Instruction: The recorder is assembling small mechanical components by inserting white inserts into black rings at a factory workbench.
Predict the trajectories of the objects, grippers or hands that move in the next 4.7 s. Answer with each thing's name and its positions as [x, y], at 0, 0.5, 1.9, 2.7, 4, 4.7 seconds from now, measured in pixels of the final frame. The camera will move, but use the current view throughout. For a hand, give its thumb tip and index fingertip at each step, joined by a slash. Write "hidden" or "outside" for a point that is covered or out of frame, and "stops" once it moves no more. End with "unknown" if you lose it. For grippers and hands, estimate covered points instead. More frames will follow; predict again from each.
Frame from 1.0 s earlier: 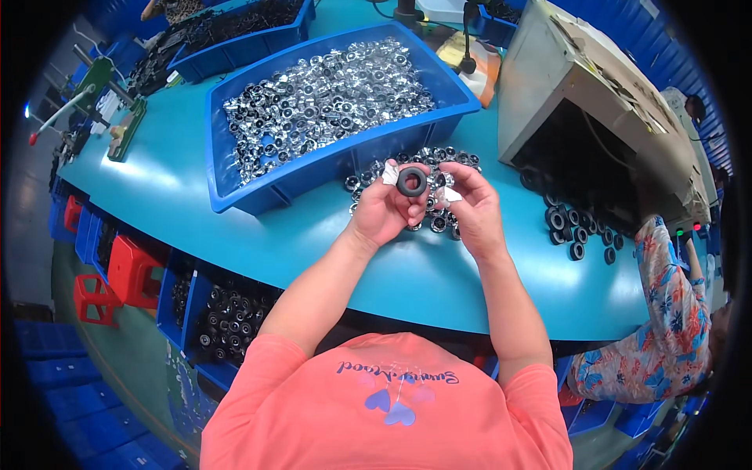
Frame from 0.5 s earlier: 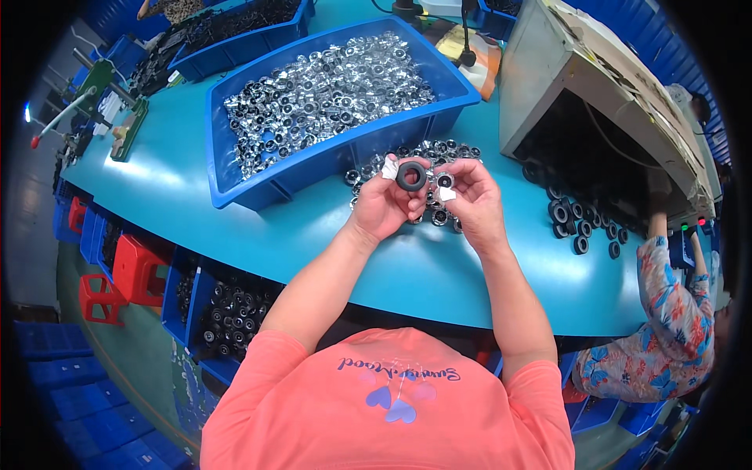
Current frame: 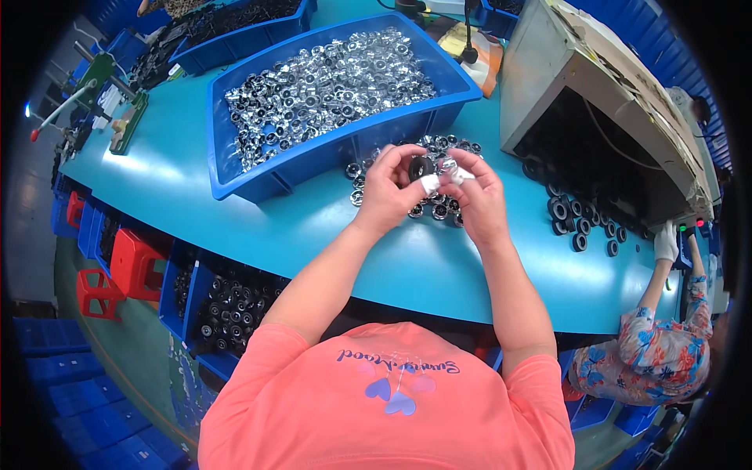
chrome wheel hub insert: [448, 167] [444, 168] [424, 173] [422, 166] [432, 180] [430, 172]
left hand: [428, 177]/[424, 154] [430, 179]/[422, 153] [426, 171]/[433, 159] [416, 162]/[426, 147] [429, 190]/[431, 154] [438, 193]/[435, 157]
right hand: [453, 175]/[449, 154] [453, 178]/[446, 155] [434, 188]/[433, 167] [431, 180]/[430, 157] [433, 185]/[435, 168] [447, 174]/[434, 165]

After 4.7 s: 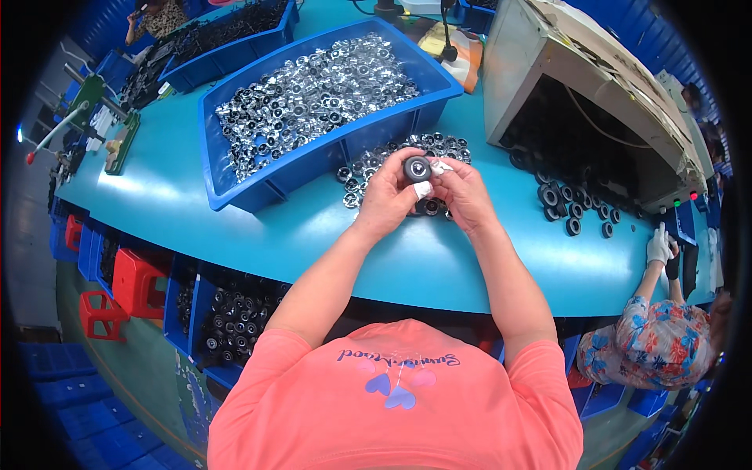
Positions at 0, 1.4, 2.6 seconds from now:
black rubber tire ring: [573, 227] [570, 223] [397, 168]
left hand: [427, 188]/[420, 154] [222, 305]/[211, 287] [378, 155]/[416, 154]
right hand: [433, 169]/[421, 161] [561, 222]/[570, 203] [469, 204]/[470, 186]

